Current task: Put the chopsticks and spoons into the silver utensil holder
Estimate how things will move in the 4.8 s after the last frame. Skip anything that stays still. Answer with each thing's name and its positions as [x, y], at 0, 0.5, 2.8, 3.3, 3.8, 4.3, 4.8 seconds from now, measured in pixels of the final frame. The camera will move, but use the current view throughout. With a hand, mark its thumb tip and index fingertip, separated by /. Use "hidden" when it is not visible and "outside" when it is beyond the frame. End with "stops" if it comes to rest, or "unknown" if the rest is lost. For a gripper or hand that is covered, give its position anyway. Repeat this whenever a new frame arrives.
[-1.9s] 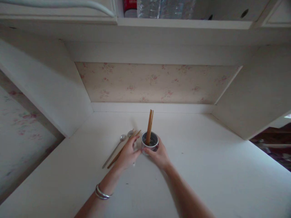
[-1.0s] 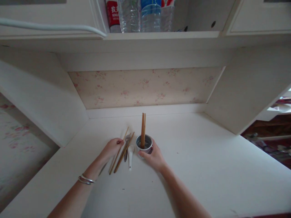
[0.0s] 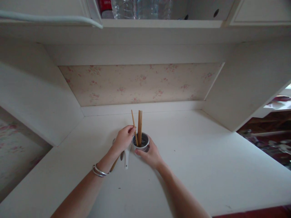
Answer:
wooden chopstick: hidden hidden [119, 156] [118, 148] [137, 113] [149, 126] [143, 129]
right hand: [136, 151]/[140, 135] [136, 151]/[141, 134] [117, 148]/[119, 144] [117, 142]/[117, 139] [134, 119]/[136, 109] [148, 125]/[147, 128] [143, 133]/[141, 134]

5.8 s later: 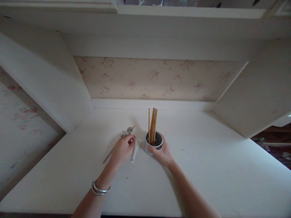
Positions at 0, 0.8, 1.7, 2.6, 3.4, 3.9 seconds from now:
wooden chopstick: [130, 133] [127, 134] [136, 116] [147, 123] [151, 123] hidden
left hand: [134, 141]/[136, 138] [124, 138]/[124, 139] [138, 118]/[139, 120] [149, 132]/[149, 131] [151, 130]/[152, 132] [156, 142]/[150, 129]

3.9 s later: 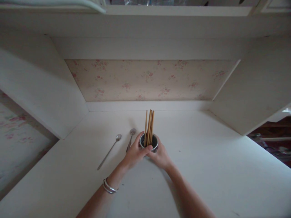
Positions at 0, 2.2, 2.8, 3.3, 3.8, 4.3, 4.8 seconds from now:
short metal spoon: [131, 139] [135, 124] [165, 123] [157, 135] stops
long metal spoon: [110, 151] [110, 151] [110, 151] [110, 151] [110, 151] [112, 147] [114, 142]
right hand: [144, 150]/[149, 134] [132, 126]/[132, 123] [163, 120]/[159, 117] [155, 136]/[154, 130] [146, 150]/[150, 138] stops

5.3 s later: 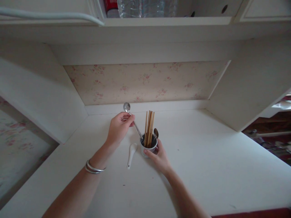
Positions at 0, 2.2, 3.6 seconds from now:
silver utensil holder: [149, 145] [138, 143] [138, 143]
long metal spoon: [134, 122] [133, 128] [133, 128]
white ceramic spoon: [131, 155] hidden [139, 138]
left hand: [135, 116]/[133, 117] [142, 150]/[137, 137] [144, 149]/[139, 136]

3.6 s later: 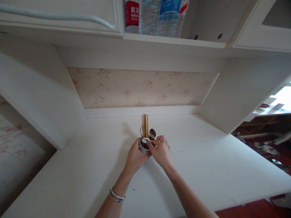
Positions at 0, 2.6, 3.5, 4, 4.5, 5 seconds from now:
silver utensil holder: [145, 147] [184, 132] stops
short metal spoon: [152, 134] [192, 123] stops
long metal spoon: [141, 131] [184, 119] stops
white ceramic spoon: [146, 141] [184, 126] stops
bunch of wooden chopsticks: [145, 126] [189, 117] stops
left hand: [152, 152]/[146, 139] [148, 152]/[147, 147] [145, 154]/[151, 149] stops
right hand: [149, 142]/[148, 142] [183, 133]/[199, 127] [143, 148]/[143, 157] stops

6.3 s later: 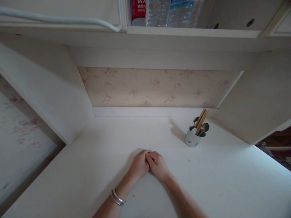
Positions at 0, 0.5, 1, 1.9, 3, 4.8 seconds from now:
silver utensil holder: [194, 137] [194, 137] [194, 137] [196, 136] [143, 163] [145, 173]
white ceramic spoon: [194, 131] [194, 131] [194, 131] [194, 131] [131, 145] hidden
bunch of wooden chopsticks: [201, 122] [201, 122] [201, 122] [202, 122] [122, 146] hidden
left hand: [148, 159]/[154, 155] [148, 159]/[154, 155] [148, 159]/[154, 155] [151, 156]/[153, 154] [123, 138]/[131, 139] unknown
right hand: [147, 154]/[147, 162] [146, 154]/[146, 163] [147, 154]/[146, 162] [186, 137]/[199, 134] [149, 150]/[139, 165] [154, 170]/[141, 178]

